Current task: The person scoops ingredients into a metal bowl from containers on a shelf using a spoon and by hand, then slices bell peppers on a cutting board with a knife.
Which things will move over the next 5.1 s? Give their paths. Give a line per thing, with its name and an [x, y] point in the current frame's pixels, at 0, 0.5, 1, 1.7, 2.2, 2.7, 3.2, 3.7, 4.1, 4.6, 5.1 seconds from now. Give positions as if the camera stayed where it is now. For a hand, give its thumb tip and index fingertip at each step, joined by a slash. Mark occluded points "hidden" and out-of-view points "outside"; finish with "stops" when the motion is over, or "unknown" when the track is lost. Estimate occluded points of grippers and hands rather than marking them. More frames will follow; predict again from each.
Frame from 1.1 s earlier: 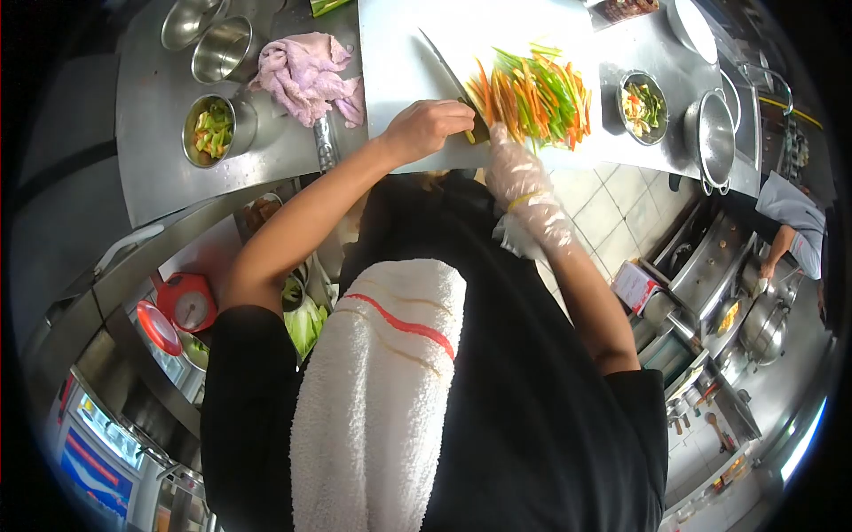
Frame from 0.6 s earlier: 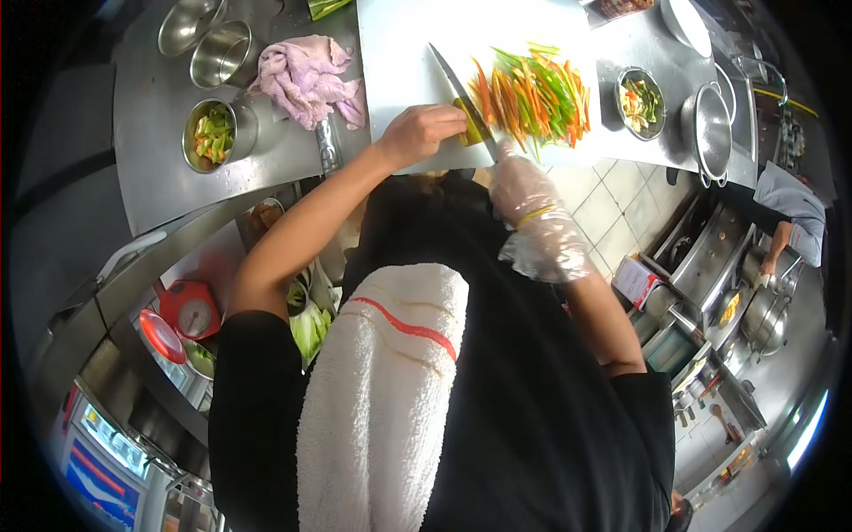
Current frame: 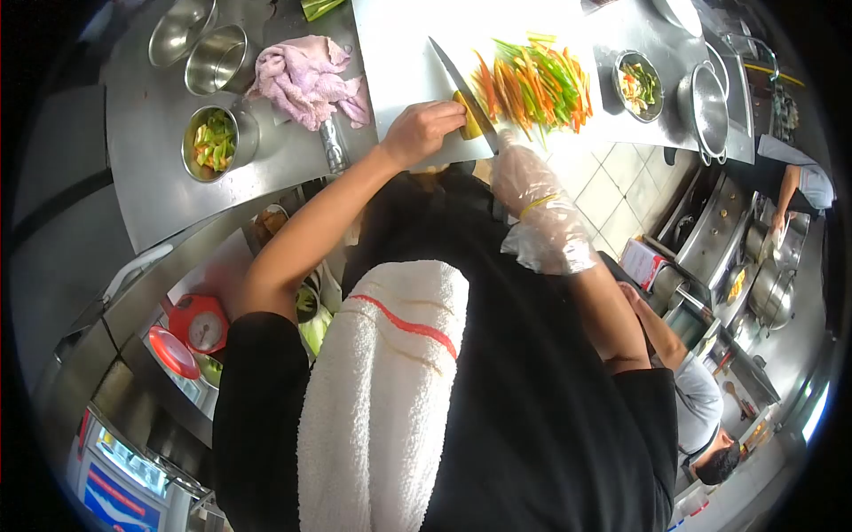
kitchen knife: [470, 98] [457, 82] [466, 106] [454, 84] [455, 102] [459, 93] [453, 103] [465, 95] [499, 81] [469, 87] [453, 73]
green bell pepper piece: [319, 7] [319, 7] [319, 7] [319, 7] [319, 7] [319, 7] [319, 7] [321, 2] [356, 31] [470, 114] [469, 115]
left hand: [443, 120]/[461, 115] [440, 119]/[459, 113] [439, 125]/[455, 121] [441, 120]/[453, 117] [442, 126]/[451, 123] [439, 119]/[454, 114] [439, 119]/[453, 115] [360, 14]/[364, 0] [349, 33]/[362, 23] [441, 110]/[463, 103] [441, 109]/[463, 105]
right hand: [498, 156]/[499, 143] [487, 144]/[492, 128] [488, 161]/[489, 146] [484, 155]/[486, 146] [478, 172]/[483, 165] [484, 160]/[488, 154] [471, 169]/[480, 154] [494, 157]/[499, 144] [520, 141]/[526, 122] [510, 148]/[508, 135] [495, 145]/[496, 127]

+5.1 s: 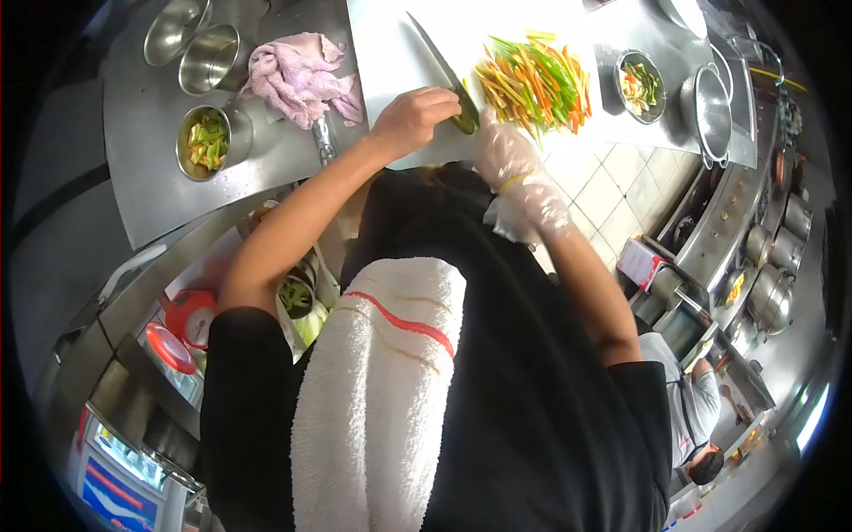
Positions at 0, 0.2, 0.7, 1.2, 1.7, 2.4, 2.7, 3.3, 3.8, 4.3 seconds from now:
kitchen knife: [449, 70] [454, 83] [455, 76] [451, 80] [455, 86] [449, 82] [440, 75] [436, 88] [436, 81] [444, 101]
green bell pepper piece: [465, 113] [464, 112] [464, 112] [464, 115] [458, 114] [452, 113] [449, 115] stops
left hand: [435, 108]/[458, 104] [430, 107]/[453, 103] [432, 112]/[452, 108] [428, 106]/[449, 103] [426, 105]/[445, 104] [420, 105]/[437, 104] stops
right hand: [490, 145]/[492, 127] [488, 144]/[492, 129] [491, 142]/[494, 127] [489, 152]/[491, 144] [486, 147]/[491, 137] [471, 151]/[474, 144] [465, 135]/[469, 126] [460, 158]/[463, 148] [461, 144]/[464, 136] [462, 160]/[466, 154]

